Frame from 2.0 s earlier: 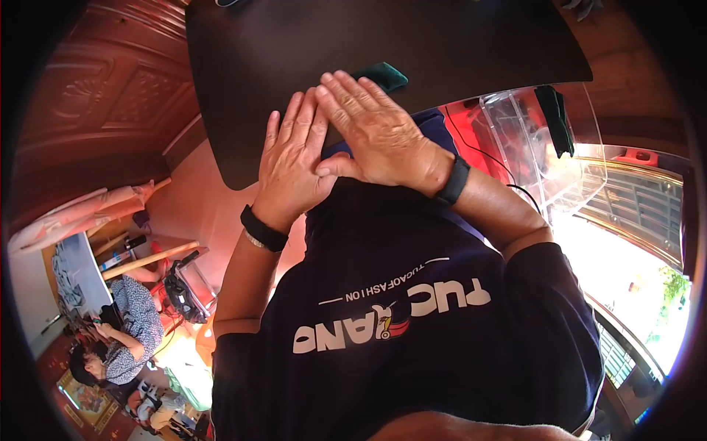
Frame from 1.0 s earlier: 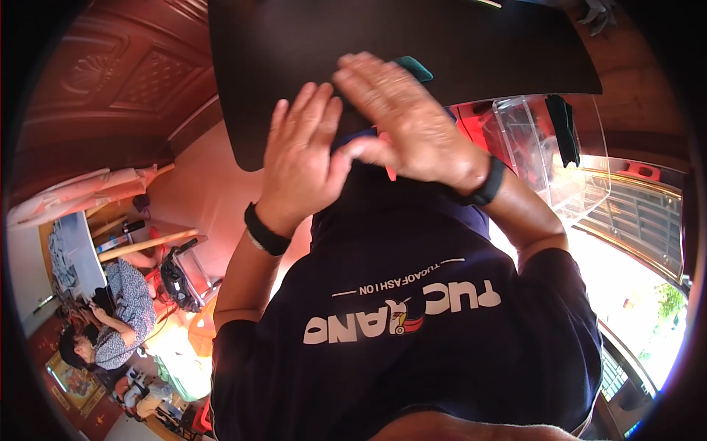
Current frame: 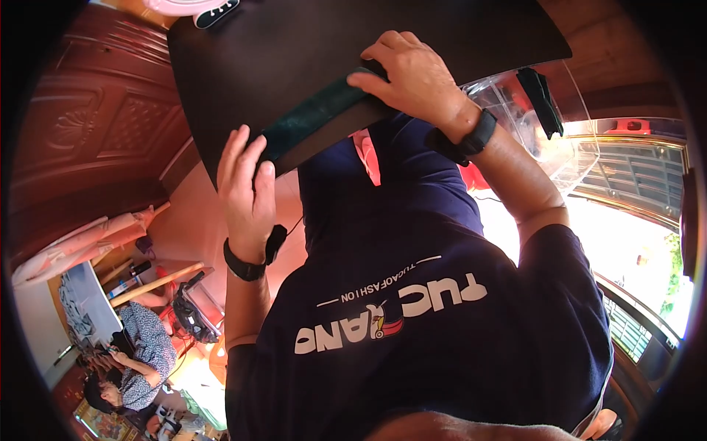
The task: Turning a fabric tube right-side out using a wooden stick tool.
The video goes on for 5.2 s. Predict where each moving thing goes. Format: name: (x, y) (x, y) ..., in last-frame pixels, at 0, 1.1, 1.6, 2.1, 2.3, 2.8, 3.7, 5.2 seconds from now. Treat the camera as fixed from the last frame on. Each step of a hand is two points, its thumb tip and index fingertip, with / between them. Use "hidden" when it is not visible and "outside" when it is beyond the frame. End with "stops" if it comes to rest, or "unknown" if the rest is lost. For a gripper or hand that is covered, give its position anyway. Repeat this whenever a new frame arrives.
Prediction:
dark green fabric tube: (316, 111) (436, 134) (581, 115) (549, 105) (549, 108) (540, 99) (542, 99) (532, 88)
left hand: (266, 164)/(262, 138) (343, 142)/(355, 154) (312, 150)/(325, 159) (320, 160)/(328, 163) stops
right hand: (360, 76)/(371, 53) (495, 120)/(486, 114) (599, 107)/(597, 104) (561, 109)/(557, 113) (564, 117)/(561, 125) (557, 120)/(556, 131) (554, 125)/(558, 120) (544, 94)/(548, 90)

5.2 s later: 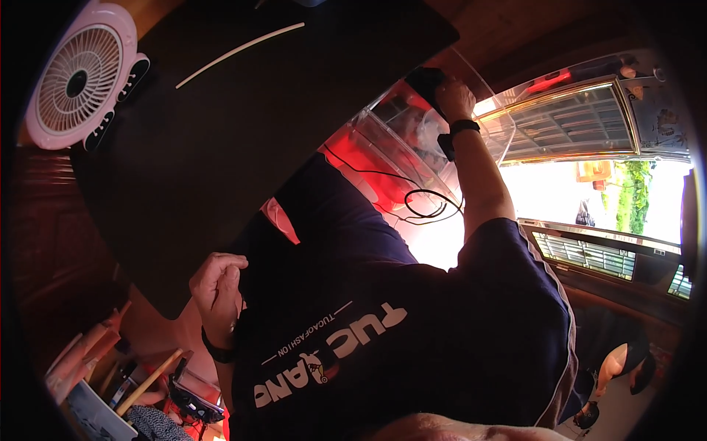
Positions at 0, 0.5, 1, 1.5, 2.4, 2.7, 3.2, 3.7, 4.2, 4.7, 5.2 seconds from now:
grey-blue inside-out fabric tube: hidden hidden hidden hidden hidden hidden outside hidden (158, 147) (157, 139) (139, 132)
left hand: (232, 265)/(242, 262) (234, 267)/(242, 263) (234, 266)/(241, 263) (228, 271)/(236, 267) (222, 264)/(231, 263) (210, 272)/(219, 268) (158, 171)/(167, 177) (158, 160)/(167, 164) (137, 126)/(156, 87) (141, 141)/(151, 129) (134, 142)/(145, 134)
right hand: (443, 86)/(446, 79) (436, 74)/(437, 70) (432, 72)/(429, 67) (426, 83)/(429, 80) (403, 83)/(411, 67) (444, 67)/(451, 65) outside unknown

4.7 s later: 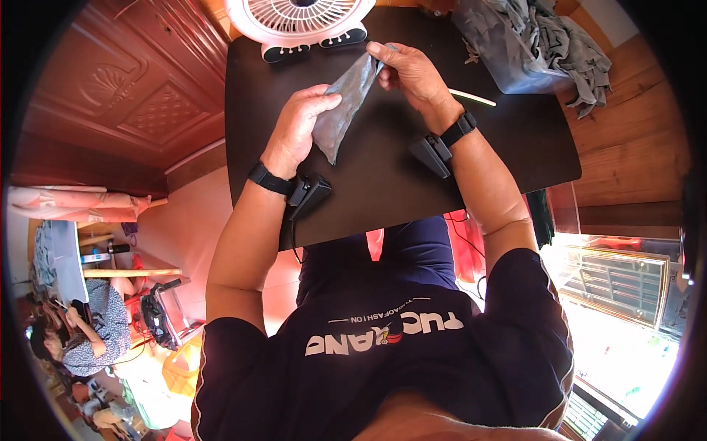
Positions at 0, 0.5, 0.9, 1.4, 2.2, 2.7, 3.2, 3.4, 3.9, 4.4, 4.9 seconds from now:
grey-blue inside-out fabric tube: (346, 103) (336, 85) (345, 101) (340, 105) (340, 103) (335, 99) (310, 77) (301, 60) (295, 66) (304, 74) (295, 104)
left hand: (334, 93)/(346, 91) (325, 88)/(336, 90) (336, 102)/(333, 102) (333, 103)/(339, 110) (336, 105)/(338, 114) (322, 96)/(328, 103) (314, 97)/(312, 103) (327, 98)/(329, 103) (311, 98)/(311, 71) (323, 105)/(328, 94) (339, 130)/(347, 113)
right hand: (371, 46)/(369, 61) (345, 84)/(340, 93) (348, 87)/(351, 95) (338, 92)/(343, 104) (340, 95)/(349, 91) (346, 93)/(348, 92) (323, 121)/(316, 86) (331, 112)/(311, 86) (345, 98)/(312, 81) (349, 116)/(315, 83) (330, 154)/(312, 109)

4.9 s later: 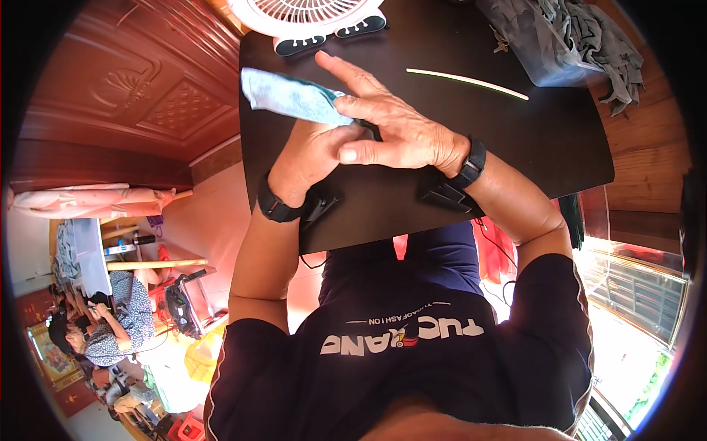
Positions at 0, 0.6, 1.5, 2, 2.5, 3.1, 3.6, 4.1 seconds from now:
grey-blue inside-out fabric tube: (306, 101) (339, 68) (319, 100) (345, 87) (345, 75) (354, 78) (343, 90) (356, 90)
left hand: (357, 127)/(365, 108) (356, 110)/(361, 115) (366, 128)/(376, 112) (364, 128)/(366, 124) (318, 86)/(334, 85) (327, 87)/(343, 87) (326, 87)/(334, 89) (329, 94)/(336, 99)
right hand: (346, 155)/(324, 106) (359, 114)/(338, 77) (345, 154)/(314, 115) (348, 101)/(333, 72) (351, 92)/(349, 95) (349, 100)/(341, 90) (353, 99)/(343, 103) (346, 110)/(339, 97)

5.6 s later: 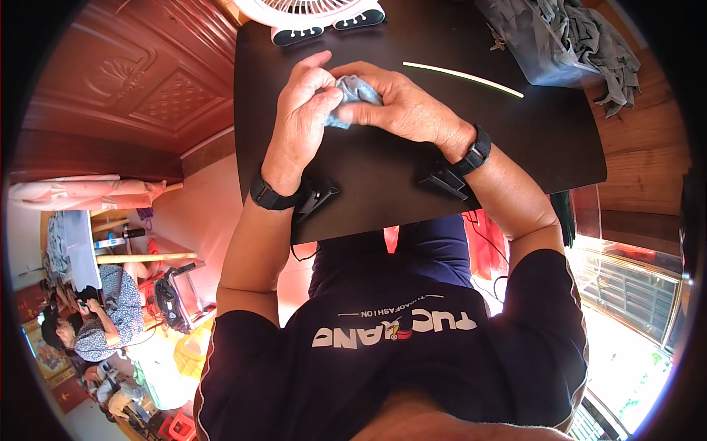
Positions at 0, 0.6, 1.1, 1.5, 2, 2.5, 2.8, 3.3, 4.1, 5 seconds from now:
grey-blue inside-out fabric tube: (353, 96) (362, 81) (355, 97) (348, 108) (362, 120) (353, 105) (351, 98) (360, 76) (363, 83) (369, 93)
left hand: (335, 91)/(335, 92) (326, 84)/(342, 73) (331, 84)/(357, 80) (329, 96)/(354, 89) (338, 114)/(350, 111) (325, 111)/(336, 111) (324, 110)/(333, 112) (357, 94)/(345, 81) (354, 94)/(344, 97) (361, 98)/(345, 94)
right hand: (341, 110)/(333, 86) (348, 94)/(336, 85) (343, 102)/(332, 95) (347, 130)/(332, 117) (365, 152)/(355, 138) (354, 109)/(350, 103) (352, 101)/(356, 93) (358, 77)/(365, 74) (359, 83)/(352, 81) (367, 96)/(377, 86)

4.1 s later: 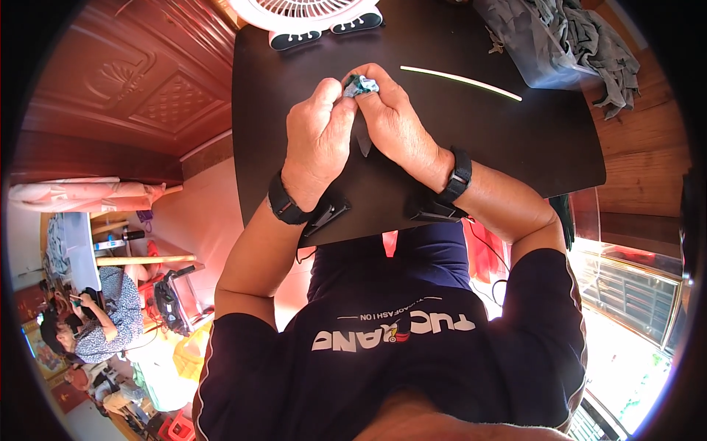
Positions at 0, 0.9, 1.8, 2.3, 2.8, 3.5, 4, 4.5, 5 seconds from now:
grey-blue inside-out fabric tube: (360, 88) (366, 98) (369, 96) (363, 107) (359, 111) (369, 106) (363, 103) (360, 101) (357, 101)
left hand: (351, 99)/(341, 102) (358, 104)/(342, 99) (341, 103)/(339, 77) (342, 116)/(337, 108) (336, 118)/(333, 118) (347, 114)/(345, 113) (340, 106)/(343, 114) (344, 104)/(353, 106) (335, 104)/(344, 111)
right hand: (356, 88)/(349, 86) (364, 102)/(374, 91) (357, 91)/(363, 84) (351, 106)/(359, 94) (361, 112)/(363, 100) (362, 107)/(359, 94) (352, 99)/(352, 95) stops

